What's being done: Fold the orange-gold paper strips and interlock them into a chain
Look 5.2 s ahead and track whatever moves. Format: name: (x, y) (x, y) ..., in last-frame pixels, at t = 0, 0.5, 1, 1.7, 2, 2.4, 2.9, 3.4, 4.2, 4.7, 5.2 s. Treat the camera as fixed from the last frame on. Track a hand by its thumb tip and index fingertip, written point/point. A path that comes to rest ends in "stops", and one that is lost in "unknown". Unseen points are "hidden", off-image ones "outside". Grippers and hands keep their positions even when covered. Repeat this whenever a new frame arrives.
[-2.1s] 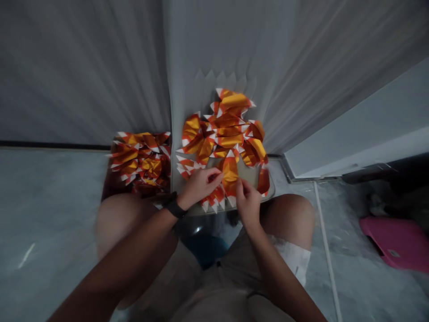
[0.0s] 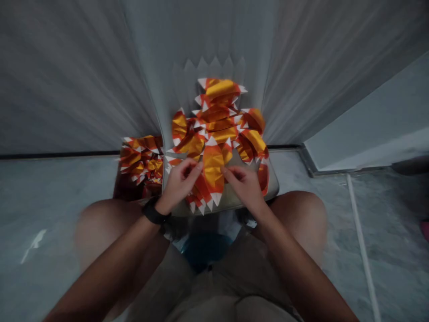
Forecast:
orange-gold folded paper strip: (213, 170) (223, 177) (240, 177) stops
orange-gold folded paper strip: hidden hidden hidden hidden (207, 185) (213, 182) (210, 187) (213, 188) (212, 185) (213, 188) (217, 192)
left hand: (202, 164)/(200, 172) (217, 185)/(210, 191) (213, 185)/(211, 191) (172, 165)/(175, 174) (172, 165)/(176, 172) (195, 175)/(198, 170) (198, 178)/(205, 171) (204, 178)/(209, 170) (204, 186)/(205, 187) (198, 188)/(202, 193) (204, 193)/(204, 197)
right hand: (222, 169)/(222, 177) (233, 175)/(234, 188) (248, 174)/(248, 181) unknown

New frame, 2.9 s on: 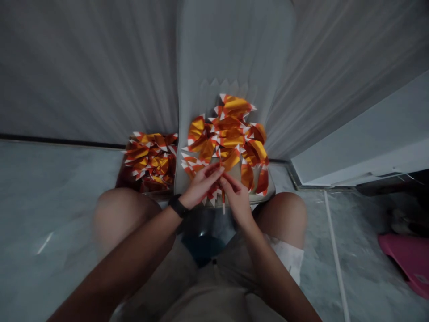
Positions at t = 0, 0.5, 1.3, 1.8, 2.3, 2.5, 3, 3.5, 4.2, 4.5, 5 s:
orange-gold folded paper strip: (223, 182) (225, 182) (223, 180) (224, 182) (227, 185) (226, 188) (225, 192) (232, 174) (251, 178) (254, 171) (254, 171)
left hand: (223, 168)/(224, 165) (226, 170)/(226, 165) (222, 177)/(222, 179) (220, 177)/(220, 183) (225, 181)/(222, 186) (226, 183)/(222, 188) (228, 176)/(224, 181) (229, 179)/(224, 183) (225, 176)/(220, 182) (219, 167)/(217, 172) (166, 199)/(165, 210)
right hand: (222, 179)/(220, 170) (226, 178)/(222, 171) (230, 180)/(225, 173) (234, 184)/(233, 196) (240, 179)/(238, 192) (241, 180)/(240, 194) (240, 181)/(242, 195) (243, 177)/(240, 187) (262, 181)/(258, 192) (282, 160)/(278, 166) (203, 185)/(206, 174)

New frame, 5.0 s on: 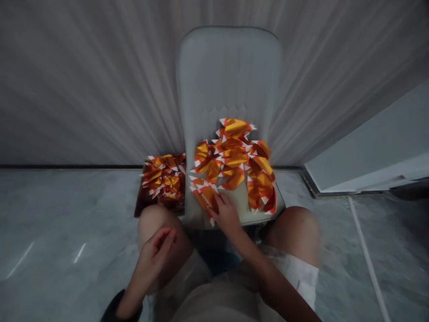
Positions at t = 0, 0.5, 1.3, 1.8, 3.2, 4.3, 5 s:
orange-gold folded paper strip: (211, 199) (217, 203) (229, 208) (235, 213) (232, 218) (241, 232) (240, 238)
left hand: (178, 230)/(178, 238) (189, 231)/(191, 235) (232, 220)/(231, 209) unknown
right hand: (211, 208)/(213, 196) (221, 211)/(222, 201) (235, 229)/(236, 216) (247, 230)/(244, 223) (241, 241)/(237, 225) (253, 235)/(246, 232) (255, 236)/(248, 242)

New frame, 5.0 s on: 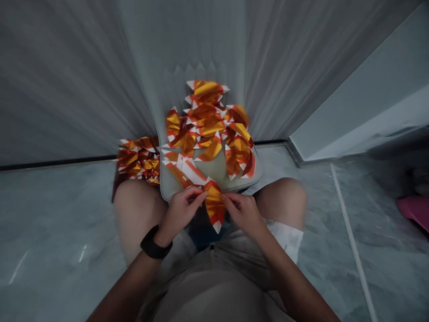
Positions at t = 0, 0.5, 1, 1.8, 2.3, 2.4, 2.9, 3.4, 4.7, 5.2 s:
orange-gold folded paper strip: (214, 205) (214, 215) (209, 212) (227, 117) (227, 127) stops
orange-gold folded paper strip: hidden hidden (190, 168) (190, 168) (188, 169) (189, 169) (188, 169) (199, 196) (173, 218) (194, 211)
left hand: (207, 193)/(206, 197) (208, 198)/(204, 206) (198, 188)/(202, 193) (174, 184)/(179, 188) (171, 179)/(177, 181) (171, 181)/(178, 183) (154, 191)/(163, 193) (193, 178)/(201, 175) (166, 209)/(168, 197) (184, 209)/(184, 215)
right hand: (223, 195)/(218, 203) (223, 196)/(220, 209) (213, 192)/(218, 207) (224, 99)/(231, 104) (192, 173)/(193, 165) (188, 177)/(192, 165) (186, 178)/(192, 166) (204, 185)/(191, 191) (180, 217)/(179, 219) (205, 207)/(203, 211)

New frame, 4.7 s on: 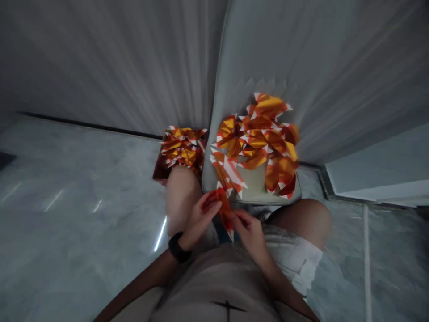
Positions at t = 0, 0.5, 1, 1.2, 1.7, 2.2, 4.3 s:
orange-gold folded paper strip: (225, 212) (239, 211) (250, 218) (252, 221) (252, 222) (252, 208) (277, 131)
left hand: (220, 203)/(218, 191) (233, 207)/(228, 211) (247, 208)/(240, 213) (246, 204)/(242, 208) (246, 204)/(245, 207) (248, 213)/(247, 215) (223, 182)/(223, 186)
right hand: (231, 213)/(226, 213) (250, 211)/(244, 213) (259, 206)/(252, 212) (262, 210)/(255, 216) (262, 205)/(254, 212) (267, 195)/(259, 198) unknown

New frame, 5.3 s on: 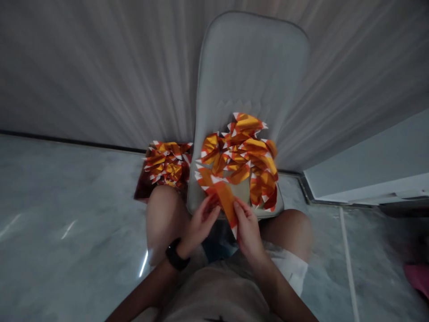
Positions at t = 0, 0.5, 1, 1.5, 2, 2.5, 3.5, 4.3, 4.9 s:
orange-gold folded paper strip: (227, 205) (227, 228) (230, 228) (233, 230) (232, 238) (223, 248) (261, 152) (252, 150) (252, 150)
orange-gold folded paper strip: hidden (221, 200) (221, 200) (221, 200) (221, 200) (221, 200) (221, 200) (227, 195) (209, 226)
left hand: (218, 206)/(217, 195) (230, 221)/(224, 204) (227, 226)/(225, 222) (228, 231)/(228, 233) (227, 228)/(225, 228) (218, 230)/(216, 236) (206, 198)/(206, 201) (197, 203)/(200, 205) (211, 227)/(208, 225)
right hand: (236, 202)/(232, 197) (230, 232)/(228, 216) (243, 236)/(233, 232) (242, 228)/(237, 223) (242, 232)/(234, 230) (235, 239)/(231, 237) (261, 153)/(257, 149) (227, 196)/(236, 184) (211, 235)/(210, 224)

